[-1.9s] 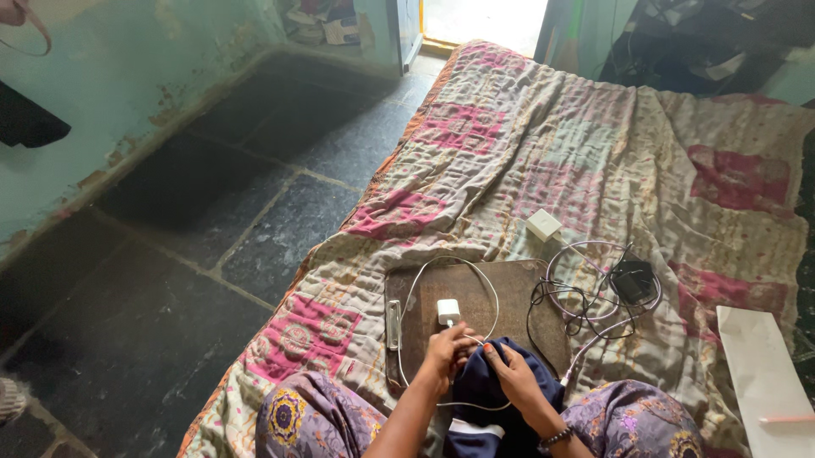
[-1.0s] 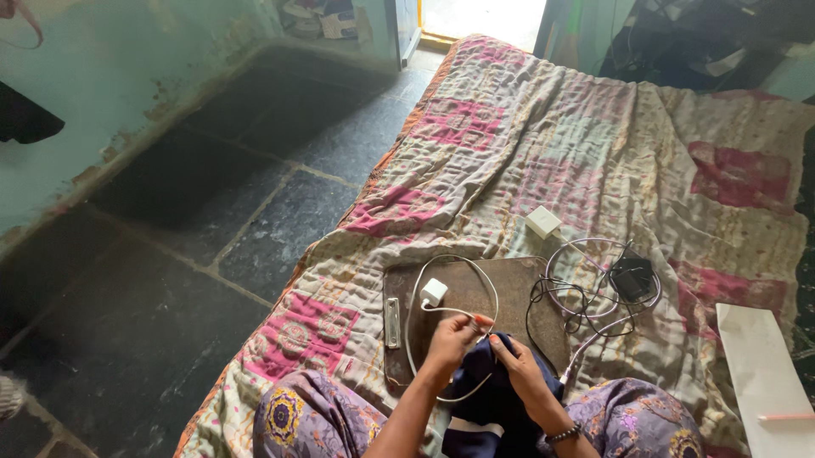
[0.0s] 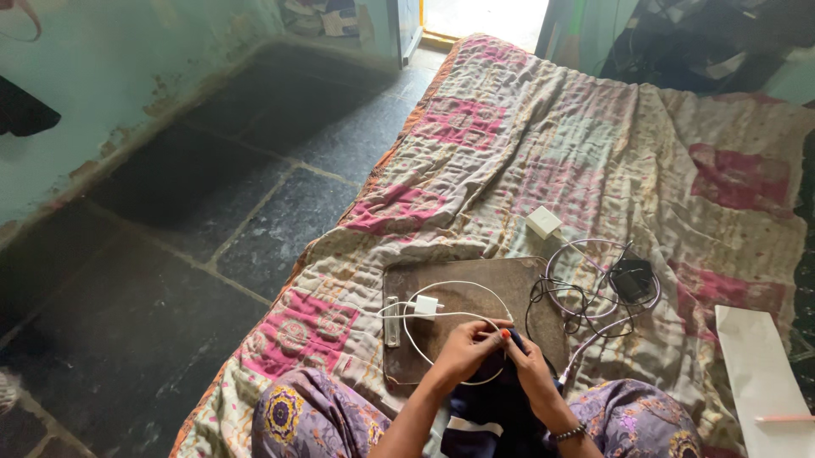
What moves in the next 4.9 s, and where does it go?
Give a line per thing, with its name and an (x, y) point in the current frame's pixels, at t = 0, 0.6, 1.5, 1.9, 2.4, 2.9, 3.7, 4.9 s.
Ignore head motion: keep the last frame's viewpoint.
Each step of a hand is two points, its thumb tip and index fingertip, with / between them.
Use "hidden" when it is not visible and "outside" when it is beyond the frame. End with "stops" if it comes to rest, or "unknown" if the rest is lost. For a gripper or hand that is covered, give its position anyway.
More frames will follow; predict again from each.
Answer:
left hand: (500, 338)/(506, 330) (490, 323)/(499, 323) (464, 309)/(470, 299) (446, 294)/(455, 291) (452, 297)/(460, 293) (477, 312)/(488, 313) (493, 325)/(496, 323) (489, 323)/(489, 319)

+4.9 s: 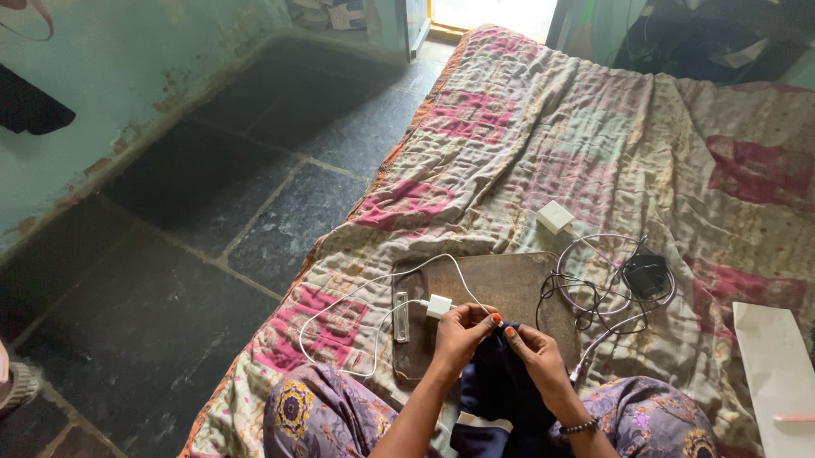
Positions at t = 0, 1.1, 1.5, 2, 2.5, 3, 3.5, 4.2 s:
white charger with cable: (438, 307) (439, 297) (459, 300) (494, 333) (492, 333) (498, 340) stops
navy cloth with white stripe: (502, 388) (521, 387) (519, 387) (505, 385) stops
left hand: (495, 316)/(495, 312) (452, 317)/(453, 287) (469, 304)/(458, 289) (495, 320)/(498, 329) (490, 316)/(495, 315) (498, 322)/(496, 312) (503, 325)/(500, 315) (510, 329)/(508, 313)
right hand: (510, 335)/(501, 334) (578, 309)/(570, 311) (569, 310)/(566, 303) (502, 336)/(502, 322) (499, 335)/(508, 329) (507, 330)/(509, 328) (529, 315)/(518, 325) (526, 318)/(515, 328)

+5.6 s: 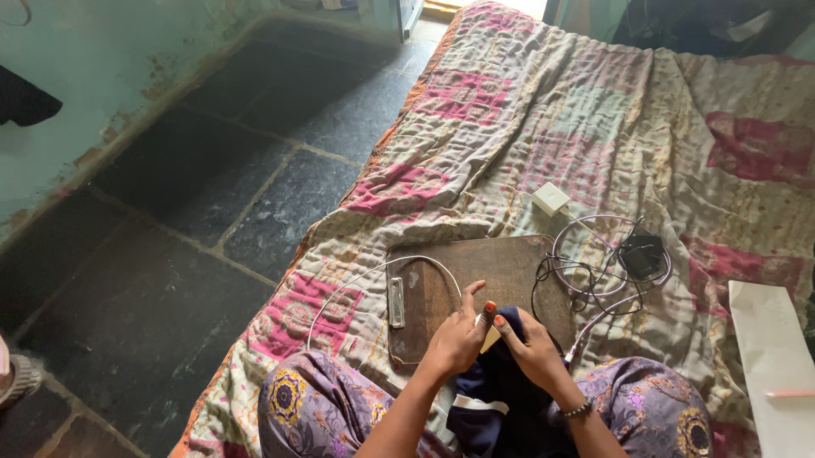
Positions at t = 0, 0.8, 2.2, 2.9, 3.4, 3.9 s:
left hand: (492, 305)/(473, 282) (509, 325)/(498, 301) (508, 326)/(497, 315) (500, 313)/(499, 336) (495, 309)/(509, 327) (501, 311)/(518, 310)
right hand: (498, 319)/(506, 328) (525, 306)/(519, 319) (514, 323)/(505, 312) (501, 333)/(502, 315) (504, 330)/(507, 321) (509, 317)/(502, 319)

